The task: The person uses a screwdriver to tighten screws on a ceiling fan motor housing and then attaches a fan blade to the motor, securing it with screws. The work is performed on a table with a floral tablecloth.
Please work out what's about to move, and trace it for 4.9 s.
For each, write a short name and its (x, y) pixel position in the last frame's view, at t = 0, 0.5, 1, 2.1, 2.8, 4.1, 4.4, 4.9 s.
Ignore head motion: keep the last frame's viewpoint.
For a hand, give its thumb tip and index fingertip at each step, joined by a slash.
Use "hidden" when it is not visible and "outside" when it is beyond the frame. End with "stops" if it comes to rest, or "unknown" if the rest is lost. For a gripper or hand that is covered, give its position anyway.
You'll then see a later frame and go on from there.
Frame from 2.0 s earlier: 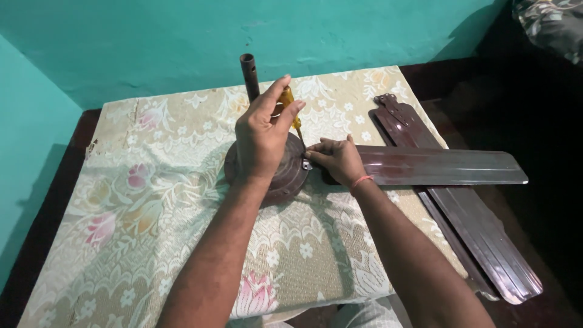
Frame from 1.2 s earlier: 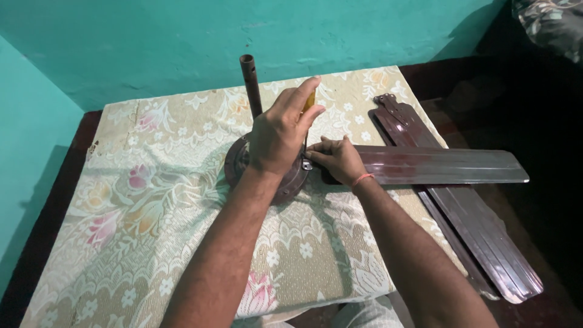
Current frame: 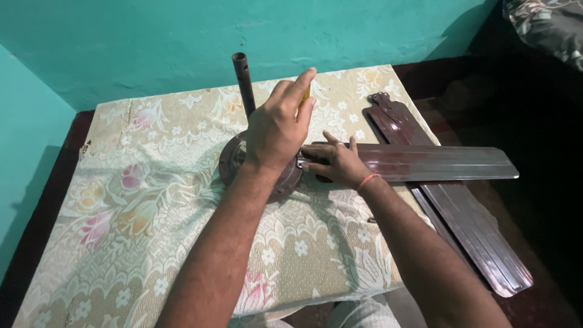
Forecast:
left hand: (315, 101)/(311, 69) (322, 98)/(318, 66) (320, 96)/(312, 69) (318, 92)/(316, 67) (319, 93)/(312, 70) (322, 90)/(314, 74) stops

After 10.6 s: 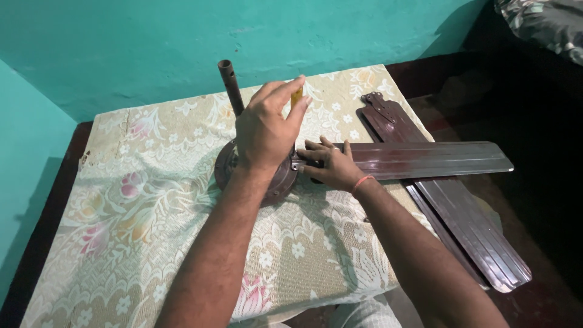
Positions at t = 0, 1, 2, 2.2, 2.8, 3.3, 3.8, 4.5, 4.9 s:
yellow-handled screwdriver: (296, 100) (295, 99) (292, 100) (292, 99) (293, 104) (292, 100) (231, 136) (182, 165) (177, 174)
left hand: (303, 97)/(301, 78) (299, 95)/(301, 76) (299, 97)/(298, 74) (302, 99)/(297, 75) (300, 100)/(301, 73) (298, 96)/(298, 70) (230, 128)/(225, 104) (181, 164)/(178, 146) (177, 161)/(171, 144)
right hand: (300, 173)/(298, 154) (301, 175)/(299, 156) (305, 176)/(305, 157) (315, 177)/(314, 160) (397, 183)/(376, 182) (379, 217)/(373, 209) (380, 218)/(377, 209) (303, 166)/(300, 160) (299, 166)/(298, 161)

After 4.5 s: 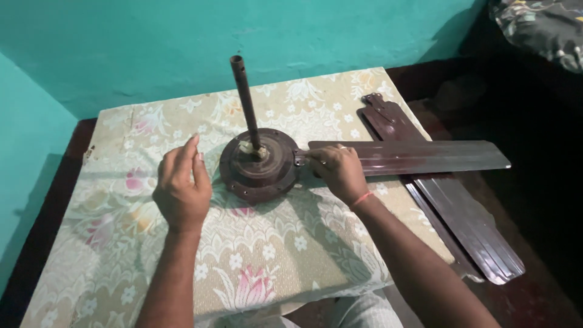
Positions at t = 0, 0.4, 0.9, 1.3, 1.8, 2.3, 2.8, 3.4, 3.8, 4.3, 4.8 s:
yellow-handled screwdriver: (195, 157) (190, 165) (191, 159) (211, 155) (291, 128) (300, 125) (304, 123) (307, 110) (311, 107) (306, 110) (313, 111)
left hand: (194, 156)/(192, 139) (190, 154)/(185, 136) (193, 155)/(189, 137) (210, 152)/(203, 130) (290, 125)/(288, 104) (300, 116)/(299, 93) (306, 114)/(307, 89) (311, 112)/(311, 87) (314, 111)/(317, 86) (311, 113)/(312, 86) (321, 113)/(320, 87)
right hand: (311, 163)/(308, 158) (307, 163)/(306, 158) (307, 161)/(302, 156) (305, 165)/(304, 160) (304, 168)/(302, 161) (303, 169)/(303, 164) (304, 170)/(303, 164) (303, 169)/(303, 161) (303, 168)/(303, 162) (311, 176)/(312, 156) (310, 183)/(308, 159)

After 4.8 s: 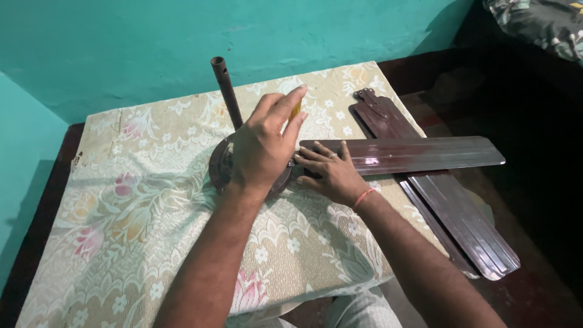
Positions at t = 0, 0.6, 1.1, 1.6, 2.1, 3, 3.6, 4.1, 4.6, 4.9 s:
left hand: (303, 114)/(300, 88) (298, 112)/(295, 85) (302, 118)/(301, 92) (300, 115)/(294, 86) (300, 115)/(294, 85) (296, 109)/(293, 80) (301, 107)/(293, 78) (298, 107)/(292, 78) (301, 110)/(297, 86) (308, 115)/(302, 88)

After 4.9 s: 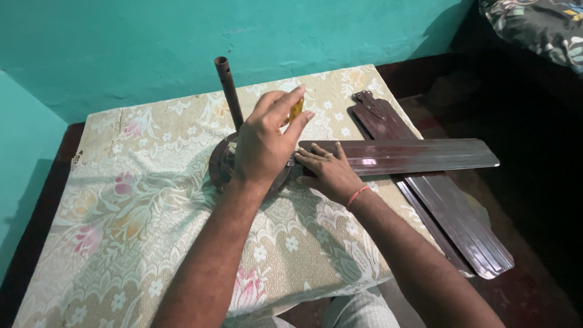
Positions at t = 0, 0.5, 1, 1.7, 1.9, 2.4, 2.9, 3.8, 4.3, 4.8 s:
yellow-handled screwdriver: (295, 111) (293, 111) (291, 114) (288, 121) (291, 121) (289, 119) (285, 121) (285, 121) (285, 121) (286, 125)
left hand: (307, 113)/(302, 87) (304, 112)/(300, 90) (301, 113)/(295, 91) (296, 113)/(292, 88) (296, 111)/(292, 87) (299, 112)/(293, 87) (292, 111)/(288, 89) (290, 112)/(286, 88) (290, 107)/(286, 88) (291, 107)/(285, 90)

